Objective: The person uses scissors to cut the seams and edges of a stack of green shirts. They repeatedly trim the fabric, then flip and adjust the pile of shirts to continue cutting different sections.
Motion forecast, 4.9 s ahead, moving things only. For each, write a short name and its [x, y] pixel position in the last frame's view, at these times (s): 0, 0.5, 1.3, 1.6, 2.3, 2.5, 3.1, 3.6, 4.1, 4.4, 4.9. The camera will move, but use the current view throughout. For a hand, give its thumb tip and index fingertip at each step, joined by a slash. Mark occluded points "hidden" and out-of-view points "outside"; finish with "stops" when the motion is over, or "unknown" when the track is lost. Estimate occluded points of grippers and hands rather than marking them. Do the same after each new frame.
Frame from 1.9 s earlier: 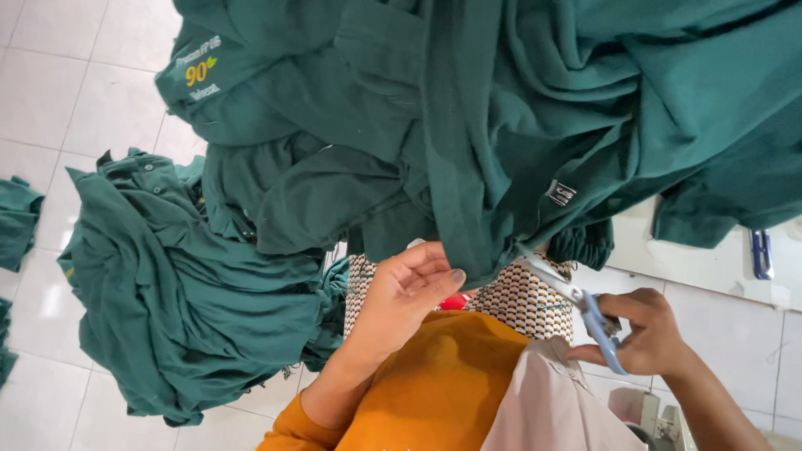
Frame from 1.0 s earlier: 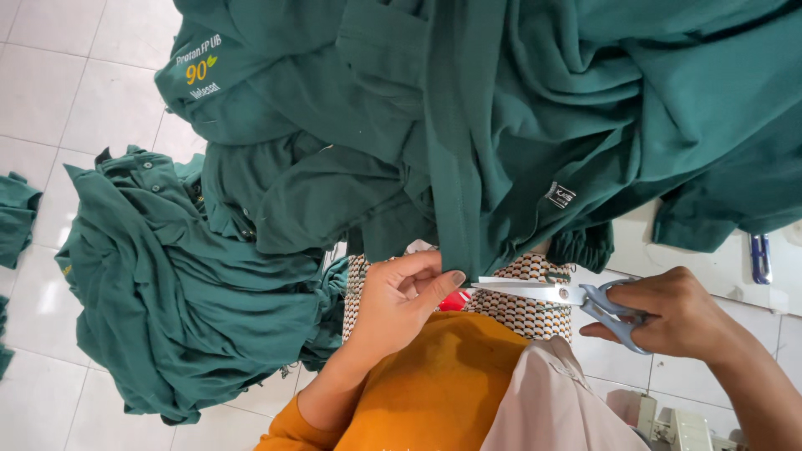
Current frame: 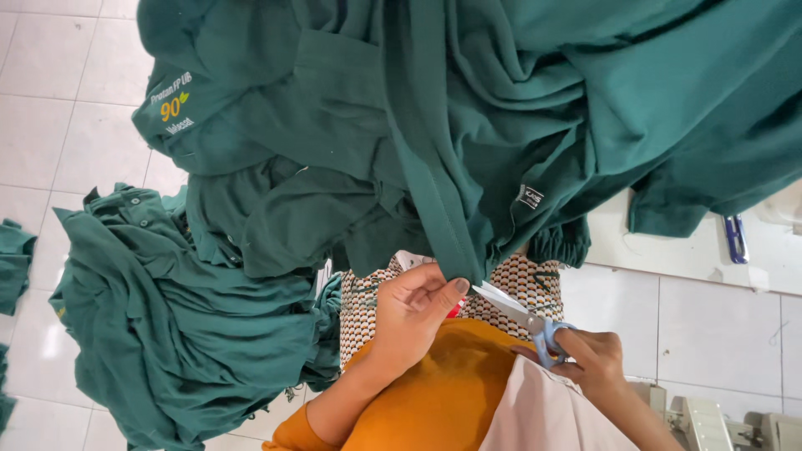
blue-handled scissors: [531, 322] [530, 323] [509, 319] [509, 317] [505, 310] [505, 307] [500, 308] [500, 304] [501, 300] [500, 302] [502, 294]
green long-sleeved shirt: [564, 119] [565, 121] [577, 120] [582, 117] [584, 113] [588, 114] [596, 106] [599, 102] stops
left hand: [464, 285]/[463, 289] [462, 287]/[466, 281] [470, 282]/[476, 261] [474, 281]/[482, 262] [470, 278]/[480, 270] [474, 281]/[484, 272] [467, 267]/[479, 255] [468, 271]/[479, 249] [467, 269]/[476, 266] [464, 256]/[477, 239] [472, 265]/[485, 246]
right hand: [525, 352]/[565, 355] [525, 350]/[564, 356] [516, 352]/[533, 345] [493, 343]/[534, 350] [483, 345]/[527, 344] [479, 346]/[529, 346] [475, 356]/[513, 345] [475, 356]/[510, 337] [479, 334]/[508, 336] [470, 352]/[504, 338] [470, 346]/[514, 336]

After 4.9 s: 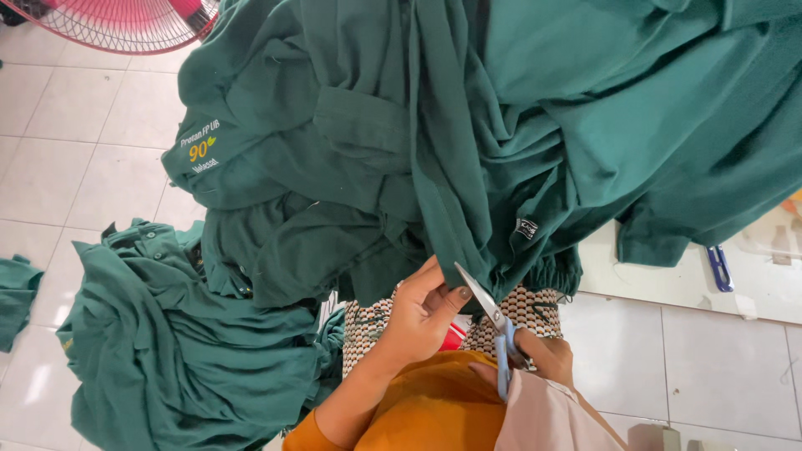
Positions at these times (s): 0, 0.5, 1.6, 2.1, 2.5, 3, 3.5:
blue-handled scissors: [499, 321] [496, 324] [493, 315] [495, 309] [492, 314] [494, 305] [494, 306]
green long-sleeved shirt: [570, 143] [571, 141] [572, 136] [574, 136] [575, 137] [579, 136] [585, 133]
left hand: [468, 289]/[479, 271] [459, 272]/[465, 253] [454, 269]/[469, 254] [461, 274]/[473, 254] [452, 262]/[461, 267] [462, 268]/[476, 254] [458, 259]/[469, 254]
right hand: [470, 371]/[511, 361] [469, 366]/[505, 362] [462, 368]/[508, 359] [464, 352]/[518, 354] [465, 366]/[509, 353] [464, 351]/[511, 350] [460, 357]/[499, 346]

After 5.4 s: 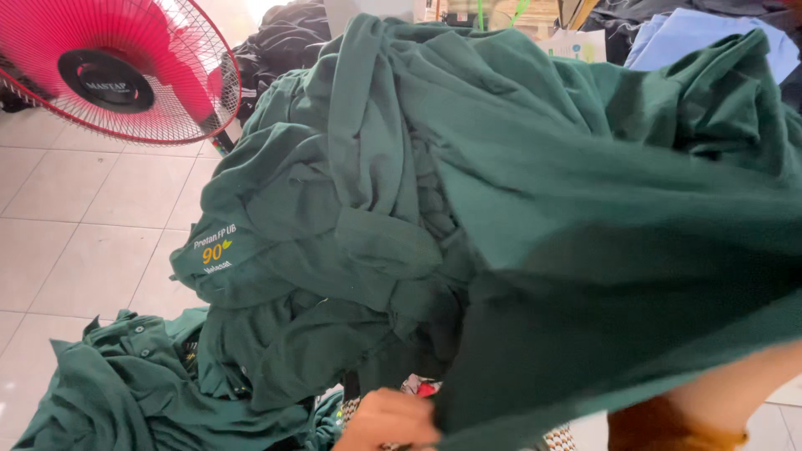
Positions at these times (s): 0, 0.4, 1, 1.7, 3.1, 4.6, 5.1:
blue-handled scissors: hidden outside [447, 57] [642, 23] [492, 199] [536, 409] [570, 414]
green long-sleeved shirt: [601, 257] [560, 200] [551, 215] [555, 204] [595, 193] [565, 208] [582, 249]
left hand: [446, 440]/[424, 443] [420, 330]/[412, 349] [444, 391]/[449, 359] [411, 346]/[414, 328] [442, 97]/[442, 106] [393, 368]/[396, 347] [456, 402]/[463, 381]
right hand: [708, 126]/[706, 125] [522, 18]/[537, 16] [506, 95]/[489, 77] [572, 43]/[589, 47] [498, 250]/[495, 260] outside outside

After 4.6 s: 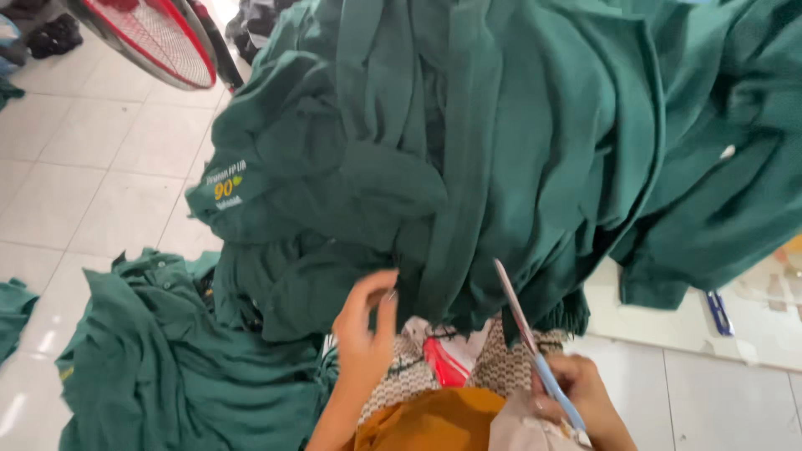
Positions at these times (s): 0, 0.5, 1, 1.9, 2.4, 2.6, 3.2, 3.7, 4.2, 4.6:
blue-handled scissors: [533, 348] [567, 356] [591, 414] [531, 400] [532, 398] [531, 396] [531, 398] [531, 396] [523, 391] [524, 385]
green long-sleeved shirt: [583, 138] [596, 183] [599, 190] [605, 204] [604, 199] [604, 197] [599, 195] stops
left hand: [393, 295]/[397, 276] [453, 333]/[462, 315] [479, 348]/[486, 334] [498, 362]/[504, 342] [505, 365]/[511, 343] [506, 367]/[514, 348] [506, 358]/[514, 342] [510, 357]/[519, 343] [500, 348]/[511, 334] [504, 351]/[513, 330]
right hand: [529, 396]/[543, 393] [560, 401]/[571, 398] outside/[598, 443] [513, 445]/[548, 441] [515, 445]/[551, 441] [534, 450]/[553, 438] [502, 439]/[546, 443] [506, 432]/[545, 446] [495, 433]/[542, 439] [493, 431]/[537, 428]

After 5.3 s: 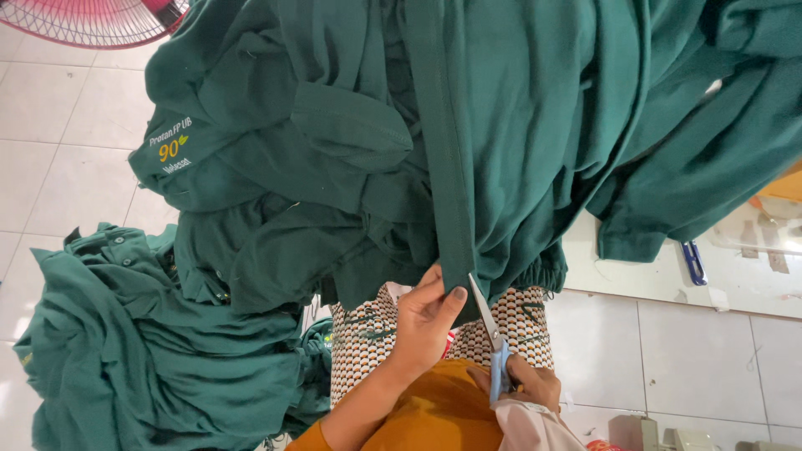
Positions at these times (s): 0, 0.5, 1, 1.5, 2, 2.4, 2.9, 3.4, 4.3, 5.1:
blue-handled scissors: [497, 341] [492, 334] [496, 332] [495, 331] [494, 327] [493, 326] [488, 311] [489, 313] [490, 301] [489, 293]
green long-sleeved shirt: [570, 132] [566, 129] [568, 131] [570, 127] [571, 126] [569, 125] [562, 122] [565, 123] [565, 116] [570, 108]
left hand: [466, 292]/[477, 277] [462, 290]/[472, 267] [469, 292]/[480, 275] [463, 280]/[475, 264] [467, 286]/[479, 263] [462, 275]/[473, 261] [462, 268]/[474, 256] [464, 268]/[476, 254] [464, 252]/[476, 246] [456, 235]/[474, 225]
right hand: [471, 374]/[503, 378] [463, 381]/[501, 368] [465, 375]/[501, 365] [468, 367]/[500, 370] [461, 370]/[508, 370] [466, 358]/[496, 360] [457, 356]/[501, 354] [456, 357]/[498, 352] [457, 348]/[489, 321] [453, 340]/[508, 333]

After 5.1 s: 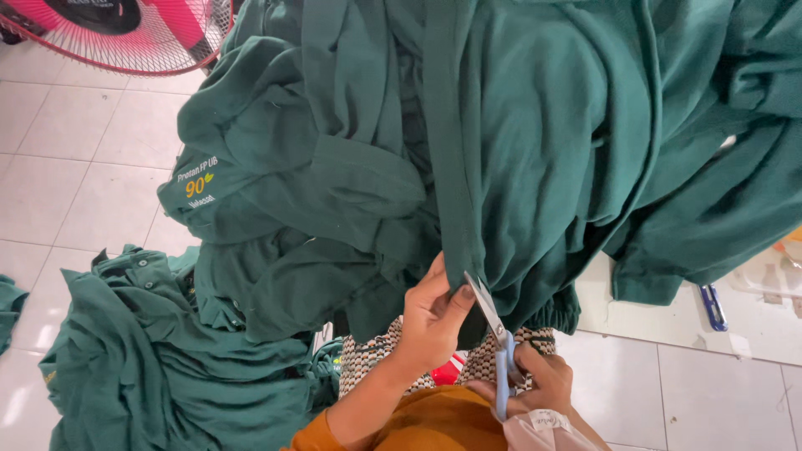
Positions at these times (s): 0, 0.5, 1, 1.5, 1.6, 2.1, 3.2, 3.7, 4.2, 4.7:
blue-handled scissors: [501, 336] [503, 325] [502, 320] [506, 314] [506, 315] [500, 316] [496, 304] [498, 307] [498, 302] [491, 304]
green long-sleeved shirt: [583, 169] [588, 167] [596, 157] [600, 160] [601, 160] [597, 164] [590, 161] [591, 163] [587, 165] [583, 169]
left hand: [470, 287]/[488, 276] [476, 289]/[492, 275] [477, 272]/[490, 254] [481, 274]/[494, 269] [475, 267]/[485, 280] [474, 271]/[489, 248] [467, 260]/[482, 231] [461, 249]/[477, 234] [465, 259]/[481, 239] [450, 244]/[466, 224]
right hand: [464, 383]/[520, 378] [471, 368]/[513, 371] [467, 374]/[517, 366] [479, 350]/[525, 366] [480, 351]/[522, 367] [468, 371]/[508, 354] [462, 361]/[496, 343] [466, 357]/[500, 346] [466, 353]/[511, 351] [460, 355]/[500, 349]

